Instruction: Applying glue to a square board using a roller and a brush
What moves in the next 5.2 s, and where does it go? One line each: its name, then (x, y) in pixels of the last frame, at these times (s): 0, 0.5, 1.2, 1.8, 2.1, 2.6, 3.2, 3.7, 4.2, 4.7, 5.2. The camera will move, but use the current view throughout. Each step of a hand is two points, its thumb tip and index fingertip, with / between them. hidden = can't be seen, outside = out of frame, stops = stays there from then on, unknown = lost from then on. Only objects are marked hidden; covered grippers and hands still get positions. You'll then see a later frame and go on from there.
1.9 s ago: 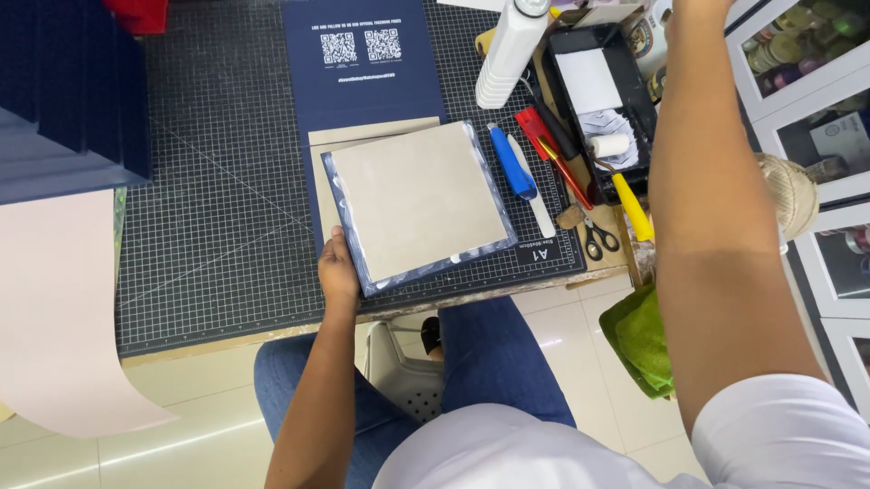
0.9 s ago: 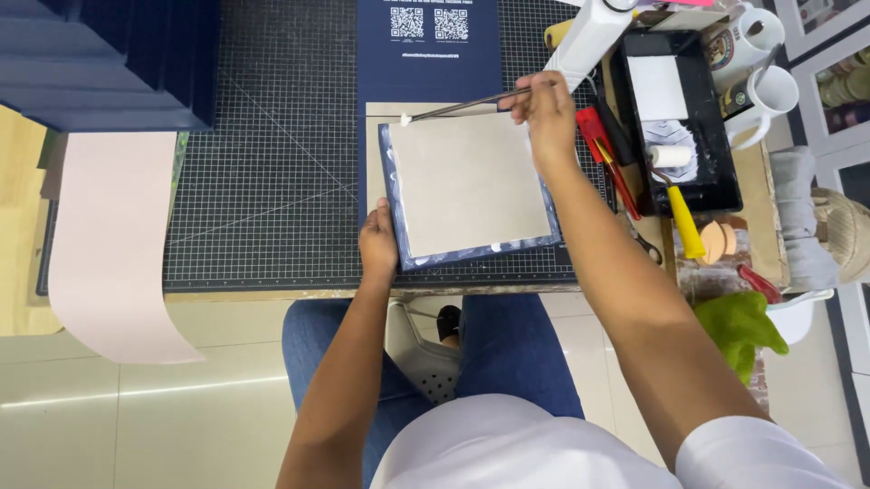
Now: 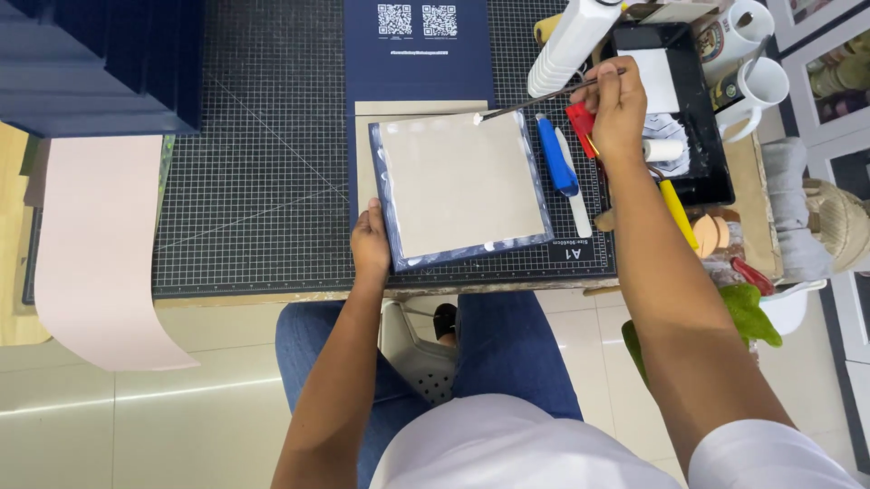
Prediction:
thin dark-handled glue brush: (551, 95) (581, 85) (514, 105) (519, 96) (461, 100) (448, 91) (436, 86) (448, 92) (464, 89) (528, 86) (544, 88)
right hand: (607, 65)/(593, 73) (622, 55)/(608, 65) (555, 82)/(548, 87) (552, 71)/(544, 78) (497, 71)/(488, 82) (479, 56)/(469, 71) (466, 49)/(457, 67) (479, 56)/(470, 73) (501, 58)/(490, 72) (565, 56)/(555, 63) (580, 58)/(571, 66)

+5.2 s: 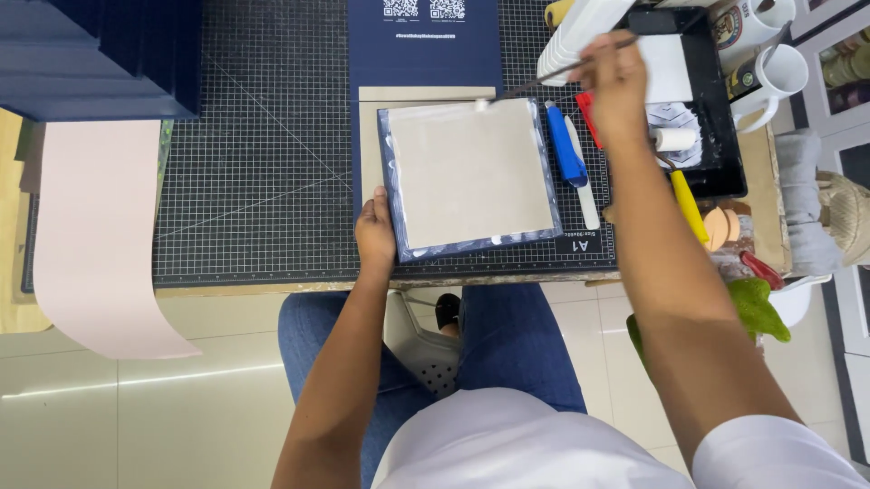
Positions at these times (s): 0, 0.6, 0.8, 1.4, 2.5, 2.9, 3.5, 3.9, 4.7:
thin dark-handled glue brush: (557, 72) (552, 78) (606, 75) (610, 69) (572, 75) (515, 84) (594, 77) (598, 99) (597, 117)
right hand: (597, 41)/(587, 50) (597, 48)/(583, 60) (644, 47)/(628, 60) (654, 39)/(638, 52) (615, 47)/(601, 57) (560, 53)/(548, 65) (619, 60)/(614, 73) (623, 76)/(615, 92) (624, 97)/(618, 113)

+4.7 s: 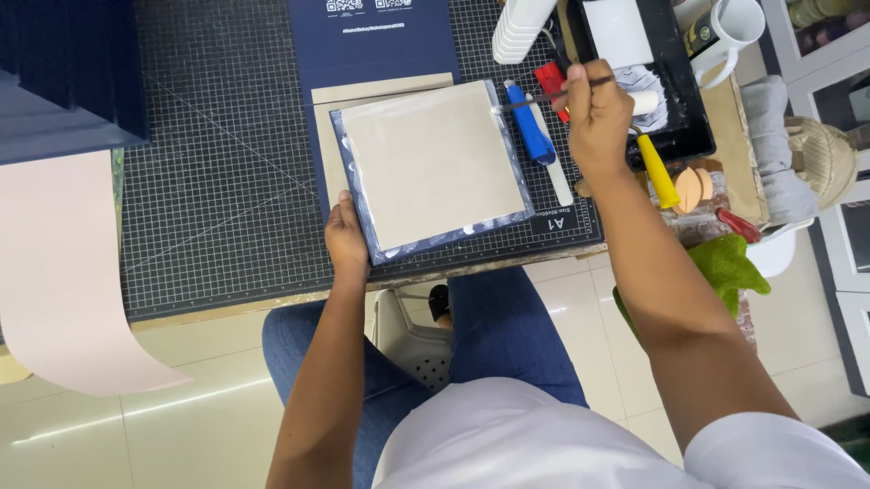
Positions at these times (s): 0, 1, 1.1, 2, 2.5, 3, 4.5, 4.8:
thin dark-handled glue brush: (551, 96) (569, 131) (558, 134) (584, 194) (593, 218) (592, 219) (343, 109) (337, 110)
right hand: (575, 73)/(572, 90) (599, 120)/(583, 137) (583, 124)/(572, 138) (605, 174)/(591, 191) (618, 203)/(605, 219) (622, 207)/(609, 221) (336, 92)/(351, 108) (335, 88)/(347, 104)

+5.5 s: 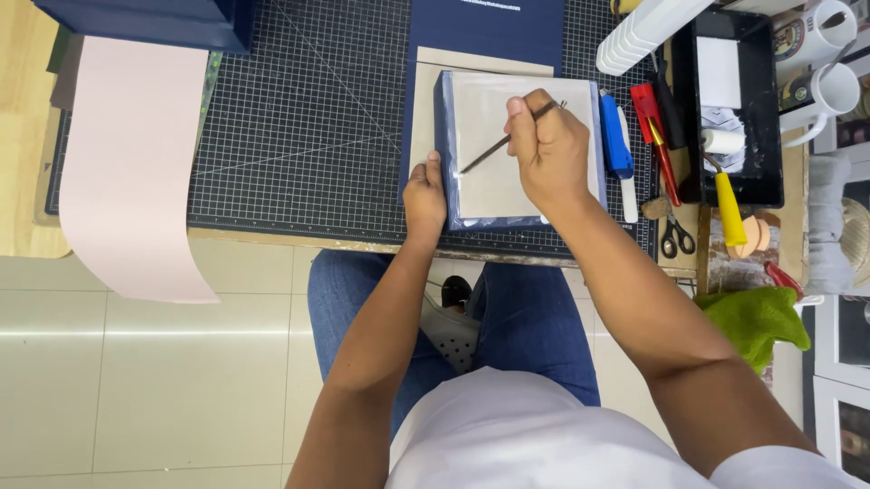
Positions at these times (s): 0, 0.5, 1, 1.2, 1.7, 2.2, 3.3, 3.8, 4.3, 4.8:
thin dark-handled glue brush: (506, 140) (509, 136) (505, 161) (503, 120) (510, 170) (504, 207) (524, 214) (571, 215) (566, 219) (585, 215)
right hand: (518, 103)/(517, 125) (517, 94)/(514, 114) (510, 127)/(507, 152) (516, 102)/(509, 125) (525, 155)/(516, 176) (515, 200)/(511, 219) (547, 211)/(532, 225) (603, 203)/(581, 217) (592, 206)/(572, 220) (614, 201)/(594, 217)

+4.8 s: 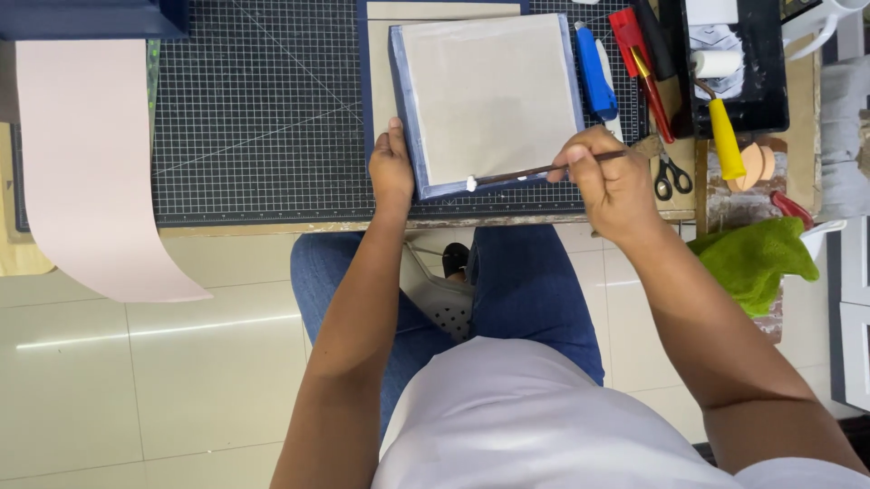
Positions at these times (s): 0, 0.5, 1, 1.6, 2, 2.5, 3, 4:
thin dark-handled glue brush: (546, 168) (562, 168) (611, 154) (528, 171) (532, 174) (555, 170) (594, 158) (650, 140)
right hand: (574, 149)/(557, 169) (597, 145)/(578, 163) (642, 131)/(618, 152) (556, 153)/(539, 172) (560, 152)/(542, 173) (581, 148)/(566, 166) (623, 129)/(606, 150) (679, 113)/(665, 133)

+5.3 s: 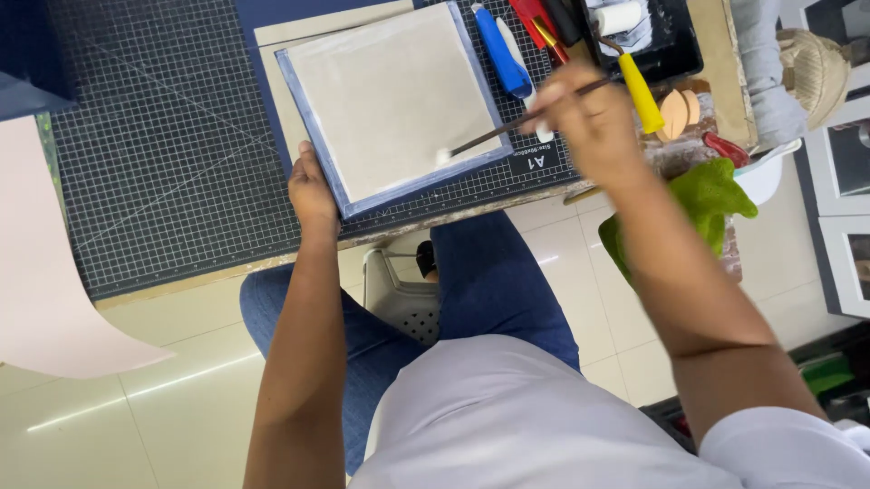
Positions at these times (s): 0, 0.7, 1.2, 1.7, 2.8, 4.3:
thin dark-handled glue brush: (525, 118) (416, 169) (390, 156) (310, 61) (328, 138) (502, 52)
right hand: (548, 91)/(533, 115) (436, 139)/(434, 158) (413, 124)/(409, 140) (309, 50)/(325, 60) (303, 82)/(325, 108) (538, 32)/(530, 38)

